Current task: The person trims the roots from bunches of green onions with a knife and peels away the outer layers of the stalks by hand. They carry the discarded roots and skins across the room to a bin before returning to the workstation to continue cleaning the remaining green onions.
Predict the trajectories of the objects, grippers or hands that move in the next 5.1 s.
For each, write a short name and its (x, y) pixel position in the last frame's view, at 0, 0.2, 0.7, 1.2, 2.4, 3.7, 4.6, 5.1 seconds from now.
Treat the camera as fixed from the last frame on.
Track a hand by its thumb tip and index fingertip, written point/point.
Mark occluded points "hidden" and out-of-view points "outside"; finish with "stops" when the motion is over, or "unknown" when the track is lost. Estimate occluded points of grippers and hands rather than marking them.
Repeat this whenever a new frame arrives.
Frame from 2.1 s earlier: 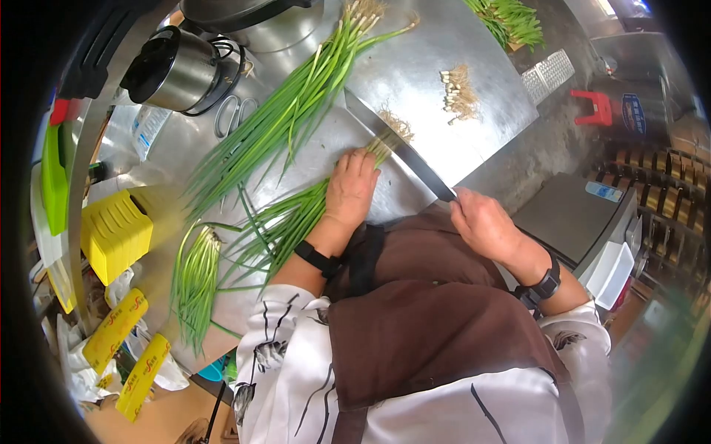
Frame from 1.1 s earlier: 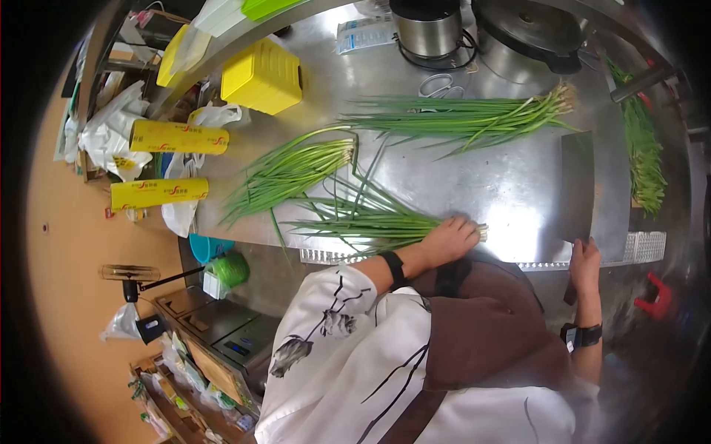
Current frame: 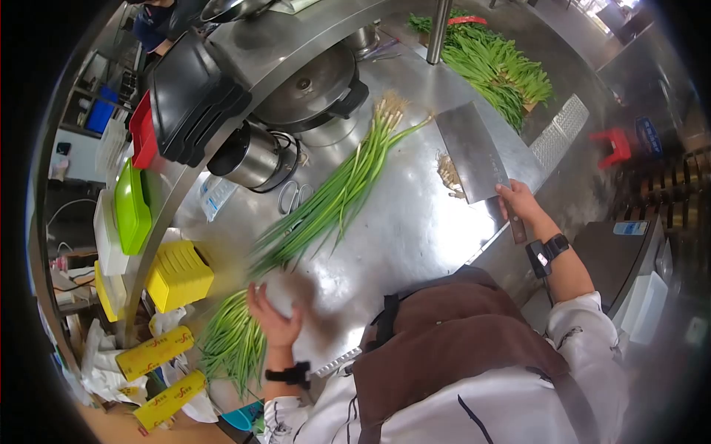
cleaver with wooden handle: (474, 158) (472, 155) (469, 153) (453, 157) stops
bunch of long green onions: (331, 200) (331, 200) (315, 223) (297, 237) (305, 237) (315, 250) (310, 246) (305, 251)
left hand: (295, 300)/(265, 280) (373, 209)/(332, 173) (333, 225)/(325, 203) (319, 221)/(314, 216) (339, 232)/(338, 221) (381, 272)/(379, 269) (384, 268)/(382, 265) (379, 279)/(378, 272)
right hand: (496, 186)/(499, 194) (494, 183)/(508, 187) (491, 180)/(506, 180) (386, 175)/(372, 165) (367, 181)/(359, 180) (400, 259)/(400, 256) (415, 199)/(411, 198) (393, 210)/(381, 205)

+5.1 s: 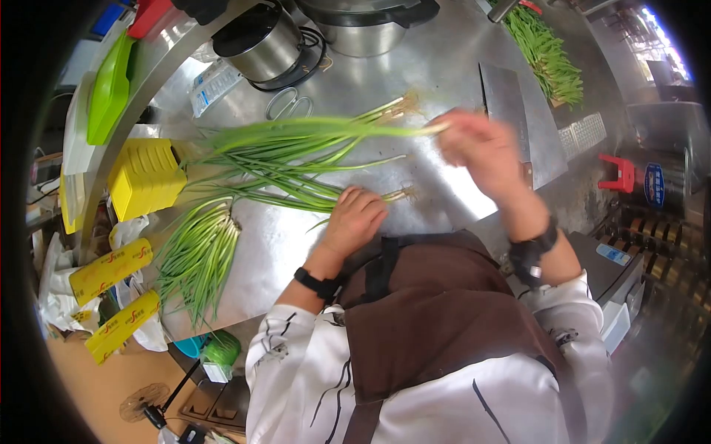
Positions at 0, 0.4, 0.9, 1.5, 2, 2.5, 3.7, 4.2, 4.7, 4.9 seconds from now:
bunch of long green onions: (306, 164) (305, 175) (312, 177) (306, 180) (303, 176) (313, 184) stops
left hand: (382, 217)/(383, 209) (373, 208)/(374, 191) (376, 207)/(376, 194) (380, 208)/(383, 191) (377, 205)/(381, 189) (380, 204)/(379, 188) (381, 201)/(379, 196) (380, 200)/(380, 192) (381, 195)/(380, 185) (381, 194)/(380, 186)
right hand: (446, 139)/(432, 129) (410, 183)/(402, 175) (399, 177)/(397, 175) (402, 174)/(395, 167) (394, 157)/(388, 154) (410, 183)/(408, 178) (405, 183)/(408, 182) (408, 186)/(409, 182) (409, 171)/(408, 166) (412, 172)/(411, 168)

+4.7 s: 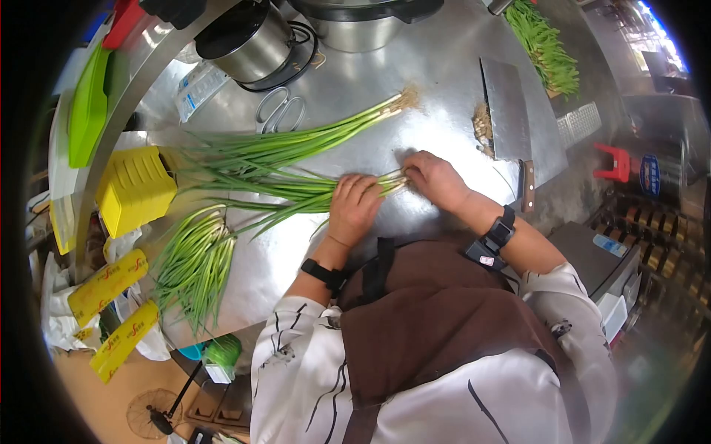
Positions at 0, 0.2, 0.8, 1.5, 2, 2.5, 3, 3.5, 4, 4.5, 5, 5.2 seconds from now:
right hand: (409, 173)/(408, 167) (412, 175)/(411, 170) (403, 122)/(396, 113) (397, 146)/(394, 142) (406, 168)/(403, 164) (399, 125)/(394, 117) (404, 120)/(400, 109) (399, 128)/(393, 115) (401, 145)/(398, 141) (404, 151)/(400, 147) (387, 160)/(384, 159) (391, 170)/(388, 169)

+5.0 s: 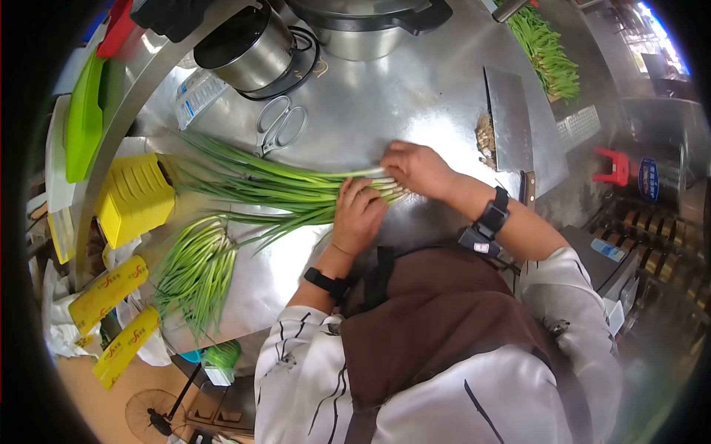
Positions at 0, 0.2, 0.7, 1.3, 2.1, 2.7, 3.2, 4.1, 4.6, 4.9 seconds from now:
cleaver with wooden handle: (510, 124) (510, 124) (510, 124) (510, 124) (510, 127) (508, 131) (429, 173) (423, 145) (510, 129) (555, 183)
bunch of long green onions: (300, 191) (300, 189) (299, 190) (284, 181) (311, 182) (309, 180) (305, 179) (304, 182) (278, 190) (280, 190)
left hand: (384, 207)/(383, 202) (383, 207)/(382, 202) (385, 205)/(381, 199) (380, 206)/(373, 200) (409, 184)/(406, 180) (409, 185)/(407, 180) (409, 186)/(407, 179) (408, 184)/(405, 178) (393, 184)/(386, 169) (474, 176)/(468, 132)
right hand: (390, 172)/(387, 171) (394, 182)/(391, 181) (403, 185)/(398, 181) (385, 182)/(386, 182) (522, 193)/(538, 174) (517, 215)/(530, 193) (459, 236)/(463, 222) (452, 222)/(461, 216) (509, 201)/(509, 199) (543, 231)/(541, 232)

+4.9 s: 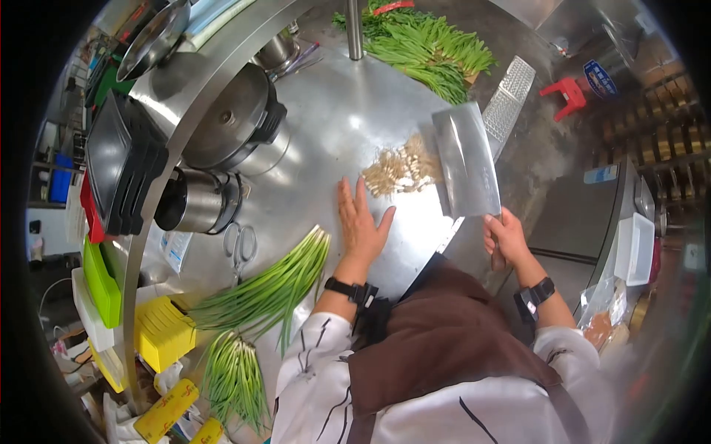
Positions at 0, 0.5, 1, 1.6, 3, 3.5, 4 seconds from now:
cleaver with wooden handle: (469, 166) (413, 175) (364, 161) (394, 169) stops
pile of onion root trimmings: (402, 169) (391, 157) (319, 179) (291, 313) outside outside outside
left hand: (390, 210)/(361, 181) (421, 163)/(401, 140) (331, 185)/(317, 178) (272, 341)/(265, 330) outside outside outside
right hand: (485, 216)/(485, 218) (448, 208)/(448, 208) (416, 217)/(420, 212) (416, 227)/(413, 209) outside outside outside

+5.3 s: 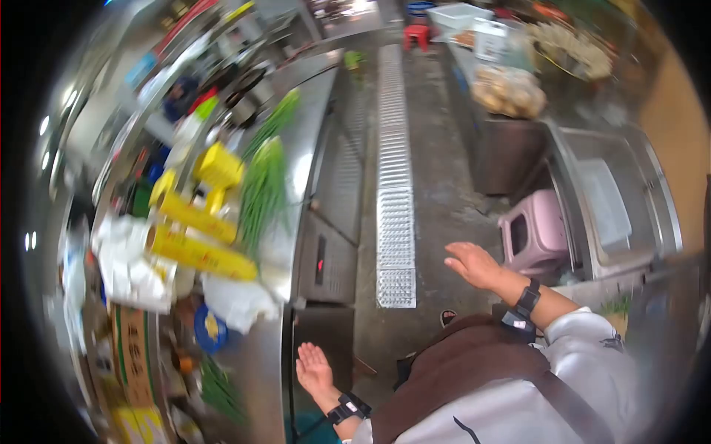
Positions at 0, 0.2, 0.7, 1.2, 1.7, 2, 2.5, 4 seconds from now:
bunch of long green onions: (276, 120) (276, 120) (276, 120) (276, 120) (276, 120) (276, 120) (267, 116) (254, 93)
thick bunch of trimmed green onions: (262, 191) (262, 191) (262, 191) (262, 191) (262, 191) (262, 183) (278, 178) (283, 126)
left hand: (296, 359)/(299, 347) (322, 277)/(328, 266) (374, 157)/(375, 159) (331, 152)/(316, 153) (283, 160)/(252, 156) (271, 165)/(249, 162) (276, 157)/(265, 152) (274, 109)/(272, 107)
right hand: (447, 264)/(448, 249) (475, 231)/(479, 217) (521, 208)/(524, 205) (449, 136)/(449, 130) (349, 110)/(345, 107) (314, 103)/(310, 99) (297, 104)/(281, 101) (288, 102)/(287, 104)

